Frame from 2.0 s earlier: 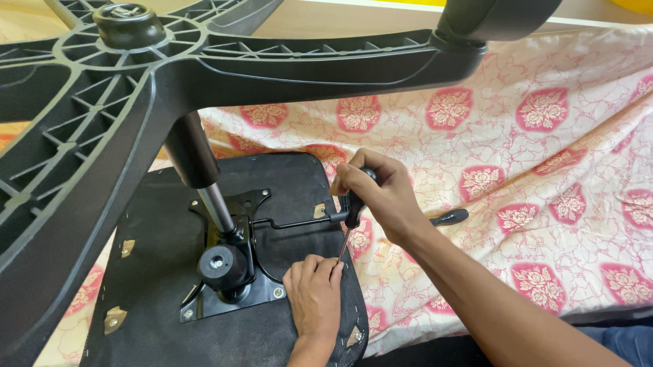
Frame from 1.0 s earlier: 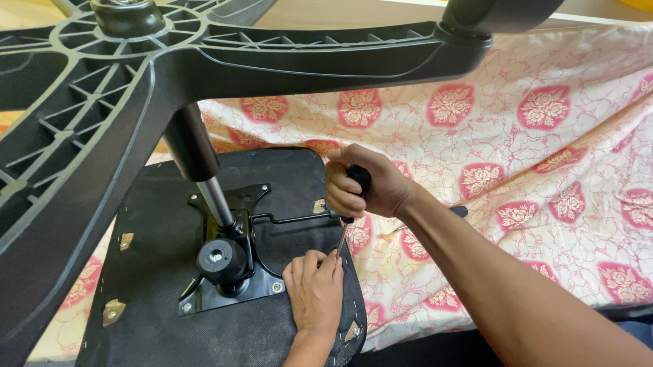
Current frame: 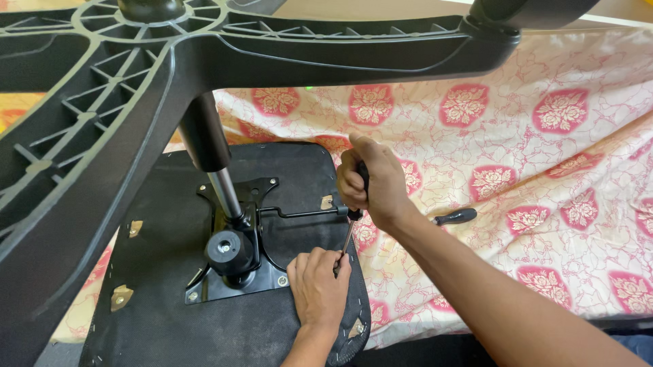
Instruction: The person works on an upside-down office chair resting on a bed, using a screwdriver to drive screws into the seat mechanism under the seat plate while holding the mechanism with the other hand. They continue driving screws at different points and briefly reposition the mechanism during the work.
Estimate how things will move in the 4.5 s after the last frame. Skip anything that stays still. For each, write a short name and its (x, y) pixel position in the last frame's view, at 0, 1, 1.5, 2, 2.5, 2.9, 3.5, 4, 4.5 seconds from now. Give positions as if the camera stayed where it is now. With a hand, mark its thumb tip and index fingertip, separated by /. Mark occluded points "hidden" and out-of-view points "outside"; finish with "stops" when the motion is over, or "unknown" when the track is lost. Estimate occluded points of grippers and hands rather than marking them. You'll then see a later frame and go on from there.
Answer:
black-handled screwdriver: (355, 211) (358, 213) (355, 210) (389, 270) (390, 278) (382, 282) (342, 252) (344, 252) (348, 258)
left hand: (347, 258)/(339, 259) (340, 263)/(337, 254) (340, 266)/(337, 255) (262, 269)/(209, 286) (256, 230)/(221, 233) (180, 244)/(191, 232) (191, 271)/(192, 261) (184, 272)/(182, 263) (190, 221)/(200, 220)
right hand: (359, 133)/(367, 183) (375, 134)/(365, 182) (323, 176)/(338, 198) (343, 247)/(368, 265) (340, 254)/(365, 278) (332, 267)/(361, 290) (326, 260)/(341, 249) (325, 264)/(342, 249) (327, 268)/(342, 254)

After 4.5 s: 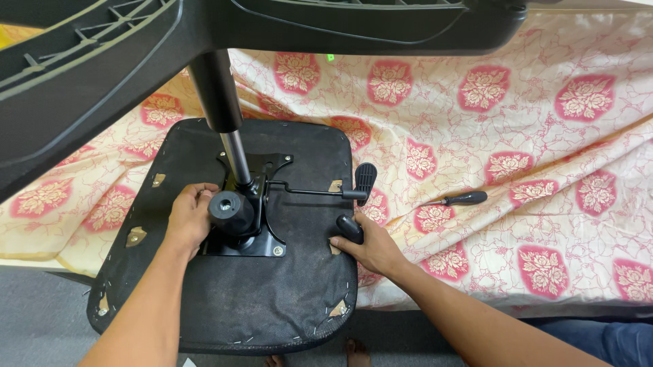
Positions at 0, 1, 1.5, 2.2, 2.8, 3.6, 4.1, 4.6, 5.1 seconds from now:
black-handled screwdriver: (353, 233) (388, 169) (374, 116) (368, 130) (362, 132) (364, 138) (368, 129) (362, 131) (352, 129)
left hand: (206, 189)/(215, 189) (332, 173)/(329, 166) (335, 182)/(331, 176) (338, 183)/(340, 169) (341, 184)/(337, 177) (342, 185)/(337, 179) (339, 186)/(335, 181) (340, 186)/(335, 182) (343, 185)/(341, 179)
right hand: (333, 241)/(348, 230) (364, 158)/(378, 173) (358, 91)/(363, 111) (401, 80)/(362, 114) (397, 85)/(358, 115) (395, 91)/(360, 120) (406, 80)/(364, 109) (393, 82)/(356, 113) (366, 82)/(349, 92)

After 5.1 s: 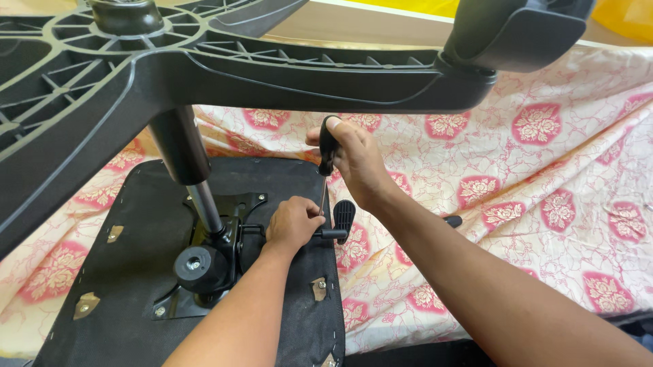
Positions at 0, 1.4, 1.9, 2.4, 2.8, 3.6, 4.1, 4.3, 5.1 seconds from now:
black-handled screwdriver: (326, 165) (326, 163) (335, 163) (340, 164) (338, 163) (334, 167) stops
right hand: (337, 119)/(322, 129) (333, 113)/(320, 121) (347, 113)/(332, 128) (356, 114)/(340, 131) (358, 113)/(335, 127) (336, 116)/(325, 127) (322, 126)/(329, 134) (330, 117)/(320, 131) (340, 119)/(322, 125)

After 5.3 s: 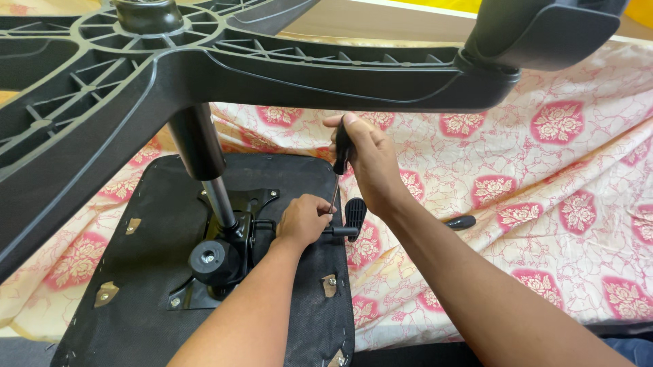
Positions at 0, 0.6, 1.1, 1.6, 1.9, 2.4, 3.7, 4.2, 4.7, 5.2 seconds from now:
black-handled screwdriver: (340, 165) (351, 164) (350, 166) (353, 163) (351, 165) (350, 169) (343, 166) (341, 170) (338, 167) (335, 174)
left hand: (328, 217)/(331, 209) (327, 212)/(331, 208) (276, 169)/(262, 163) (226, 115)/(183, 110) (220, 116)/(172, 112) (261, 178)/(235, 181) (329, 220)/(330, 214) stops
right hand: (349, 118)/(328, 124) (376, 112)/(346, 122) (361, 114)/(342, 130) (368, 109)/(351, 129) (375, 115)/(344, 126) (352, 122)/(342, 133) (362, 114)/(325, 121) (337, 126)/(351, 131) (353, 118)/(325, 122) (318, 133)/(332, 138)

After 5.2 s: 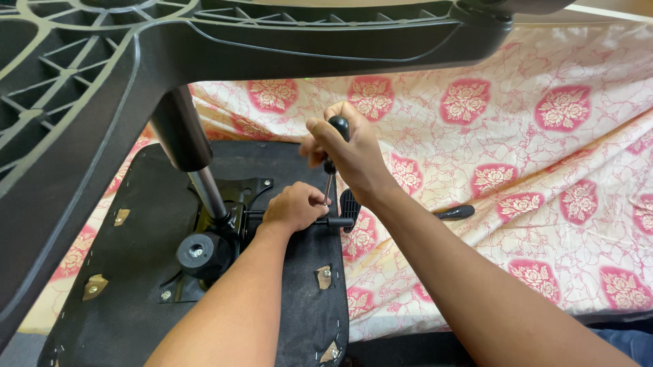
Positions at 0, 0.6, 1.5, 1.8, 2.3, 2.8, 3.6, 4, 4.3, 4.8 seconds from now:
left hand: (326, 210)/(325, 204) (326, 209)/(326, 203) (326, 209)/(324, 204) (324, 209)/(322, 204) (318, 209)/(320, 198) (317, 204)/(323, 204) (309, 202)/(313, 204) (309, 204)/(316, 203) (312, 207)/(318, 205) (327, 211)/(325, 202)
right hand: (314, 120)/(329, 124) (325, 109)/(306, 124) (318, 110)/(310, 117) (314, 117)/(333, 121) (350, 108)/(320, 114) (318, 126)/(343, 130) (324, 129)/(333, 130) (325, 117)/(340, 126) (359, 102)/(323, 109) (338, 109)/(335, 123)

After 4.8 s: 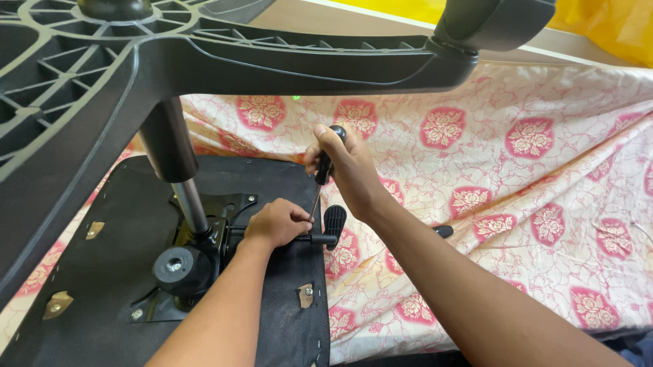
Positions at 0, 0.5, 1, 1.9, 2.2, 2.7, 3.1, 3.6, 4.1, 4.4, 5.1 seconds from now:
right hand: (324, 128)/(321, 141) (335, 124)/(307, 139) (303, 131)/(304, 136) (338, 121)/(311, 139) (315, 128)/(310, 133) (326, 127)/(299, 141) (329, 122)/(304, 147) (324, 123)/(325, 132) (326, 124)/(314, 145) (333, 123)/(304, 134) (305, 142)/(318, 151)

